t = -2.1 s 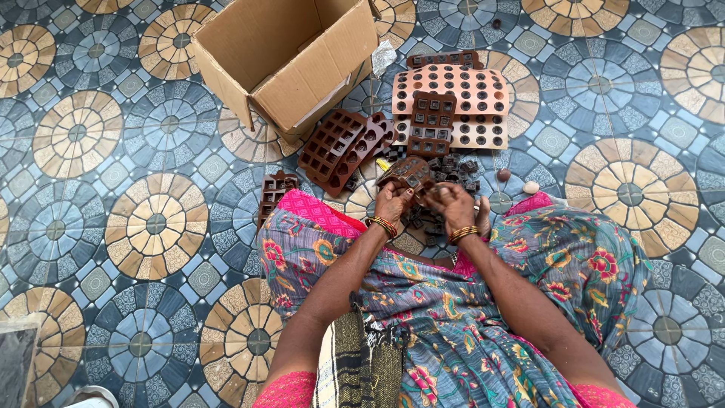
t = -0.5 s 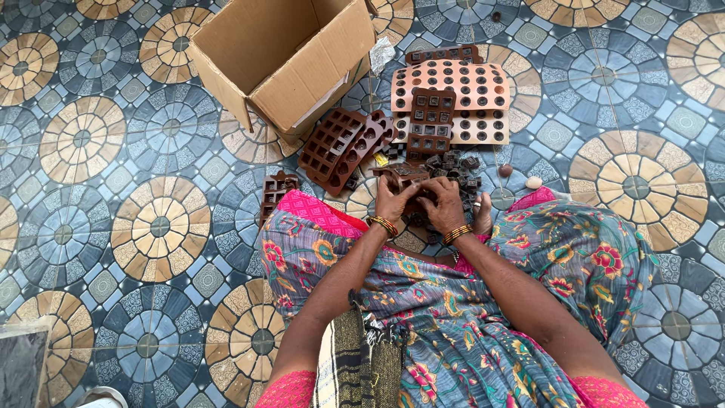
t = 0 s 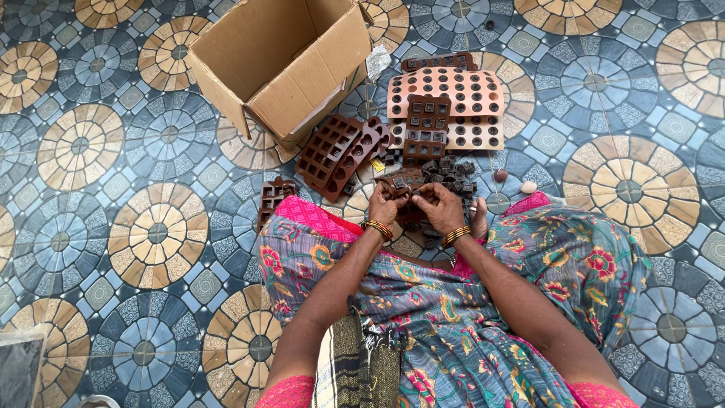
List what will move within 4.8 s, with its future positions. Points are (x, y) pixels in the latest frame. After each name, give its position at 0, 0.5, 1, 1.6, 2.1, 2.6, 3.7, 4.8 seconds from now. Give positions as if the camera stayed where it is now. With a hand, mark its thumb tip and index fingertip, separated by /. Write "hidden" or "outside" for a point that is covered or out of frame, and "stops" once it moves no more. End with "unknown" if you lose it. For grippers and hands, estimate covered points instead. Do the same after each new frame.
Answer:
brown square-cavity silicone mold: (406, 188) (411, 191) (413, 190) (410, 183) (421, 186) (416, 199) stops
left hand: (406, 196)/(397, 185) (405, 191)/(391, 178) (418, 195)/(411, 196) (416, 196)/(414, 192) (426, 207)/(423, 192) (411, 192)/(408, 180) (412, 192)/(414, 191) (401, 187)/(400, 185)
right hand: (417, 199)/(424, 192) (436, 188)/(435, 186) (429, 190)/(432, 189) (423, 194)/(426, 185) (442, 180)/(439, 177) (432, 185)/(446, 169) (418, 199)/(418, 187) (431, 192)/(433, 182)

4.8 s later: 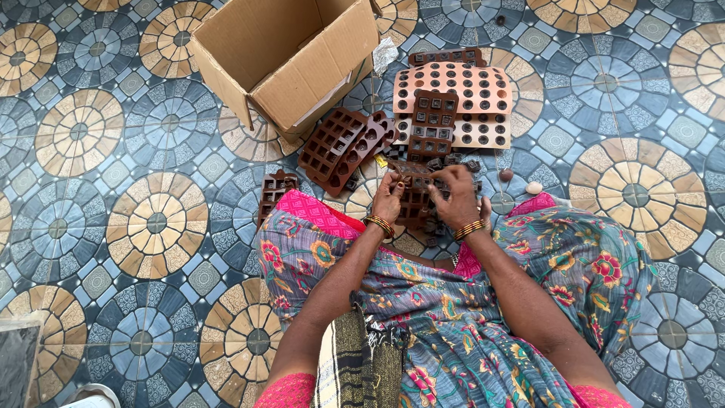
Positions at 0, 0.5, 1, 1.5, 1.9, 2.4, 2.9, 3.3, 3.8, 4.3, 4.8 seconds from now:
left hand: (403, 184)/(402, 182) (405, 183)/(405, 184) (395, 173)/(394, 174) (419, 192)/(413, 185) (416, 192)/(406, 182) (419, 193)/(404, 170) (424, 194)/(403, 169) (413, 187)/(405, 175) (413, 196)/(413, 188) (400, 184)/(395, 181) (407, 190)/(403, 186)
right hand: (433, 189)/(436, 179) (421, 197)/(425, 182) (436, 183)/(438, 179) (433, 191)/(436, 182) (431, 189)/(440, 178) (435, 192)/(434, 182) (450, 177)/(444, 177) (435, 185)/(439, 172) (417, 196)/(423, 180) (441, 184)/(443, 176) (419, 196)/(425, 180)

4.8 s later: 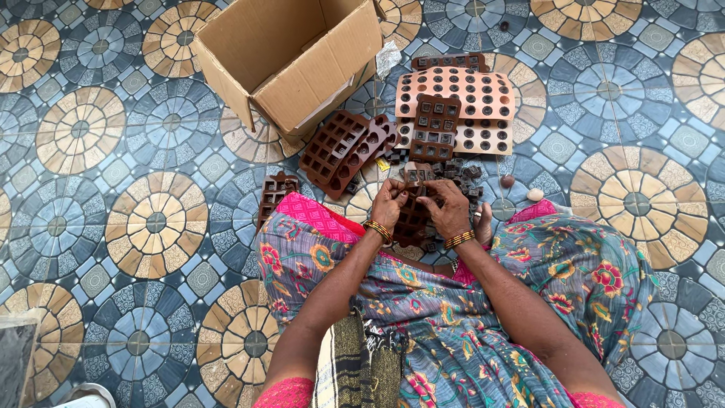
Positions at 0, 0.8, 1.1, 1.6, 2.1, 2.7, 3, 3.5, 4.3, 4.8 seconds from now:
left hand: (407, 193)/(404, 189) (407, 185)/(400, 175) (420, 196)/(410, 185) (423, 202)/(413, 187) (420, 201)/(413, 187) (426, 202)/(417, 184) (421, 191)/(413, 183) (421, 190)/(410, 182) (413, 186)/(414, 179) (416, 192)/(411, 181)
right hand: (420, 199)/(426, 184) (437, 188)/(436, 182) (434, 191)/(434, 185) (436, 192)/(437, 181) (423, 200)/(426, 189) (444, 183)/(440, 178) (435, 191)/(437, 184) (442, 188)/(439, 185) (430, 191)/(434, 180) (425, 196)/(428, 184)

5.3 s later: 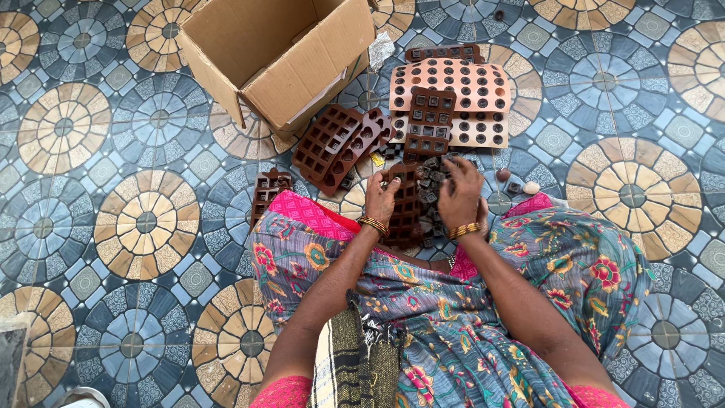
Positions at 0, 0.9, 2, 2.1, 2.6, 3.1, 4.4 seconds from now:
brown square-cavity silicone mold: (402, 204) (412, 206) (236, 246) (232, 248) (234, 256) stops
stack of brown square and heart molds: (340, 148) (340, 148) (340, 148) (340, 148) (339, 136) (329, 137) (265, 190)
left hand: (401, 180)/(394, 174) (405, 188)/(402, 183) (223, 240)/(200, 248) (231, 220)/(198, 223) (366, 171)/(359, 130) (314, 136)/(315, 121) (370, 161)/(370, 159)
right hand: (443, 180)/(443, 165) (423, 184)/(423, 175) (433, 194)/(435, 182) (434, 193)/(434, 182) (420, 198)/(418, 187) (415, 202)/(411, 191) (414, 193)/(413, 185)

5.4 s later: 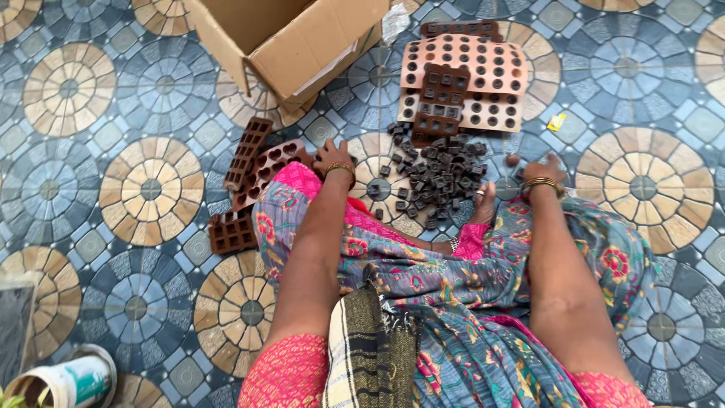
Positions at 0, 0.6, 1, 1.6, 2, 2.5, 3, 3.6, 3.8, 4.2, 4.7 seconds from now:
brown square-cavity silicone mold: (439, 103) (439, 103) (436, 102) (425, 150) (410, 168) (408, 166) (405, 167) (409, 168) (409, 160) (409, 164) (405, 158)
left hand: (347, 162)/(343, 145) (361, 157)/(358, 151) (380, 156)/(378, 142) (414, 147)/(417, 146) (409, 175)/(396, 155) (410, 185)/(398, 167) (411, 182)/(399, 165) (412, 179)/(395, 162) (412, 177)/(406, 171) (412, 176)/(408, 167) (411, 166)/(416, 162)
right hand: (532, 159)/(551, 161) (494, 146)/(490, 136) (442, 125)/(465, 113) (447, 140)/(453, 134) (431, 173)/(432, 170) (428, 180)/(427, 177) (421, 184)/(426, 179) (443, 175)/(443, 163) (413, 189)/(420, 172) (428, 174)/(431, 169) (421, 174)/(420, 162)

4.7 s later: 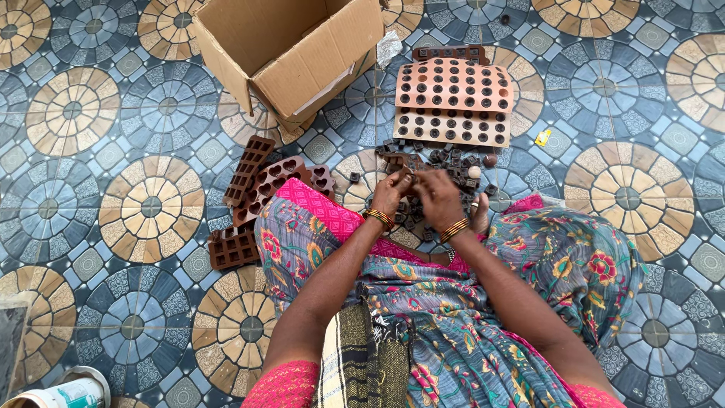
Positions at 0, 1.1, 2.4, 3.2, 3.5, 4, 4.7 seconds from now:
brown square-cavity silicone mold: (406, 168) (410, 170) (408, 174) (416, 186) (426, 191) (426, 204) (410, 200)
left hand: (410, 177)/(414, 173) (409, 183)/(405, 180) (411, 168)/(408, 170) (408, 178)/(400, 180) (420, 189)/(413, 186) (414, 188)/(408, 184) (395, 188)/(392, 184)
right hand: (421, 184)/(420, 172) (429, 184)/(432, 178) (410, 178)/(414, 168) (443, 182)/(445, 170) (426, 190)/(432, 171) (440, 182)/(440, 171) (424, 193)/(425, 184)

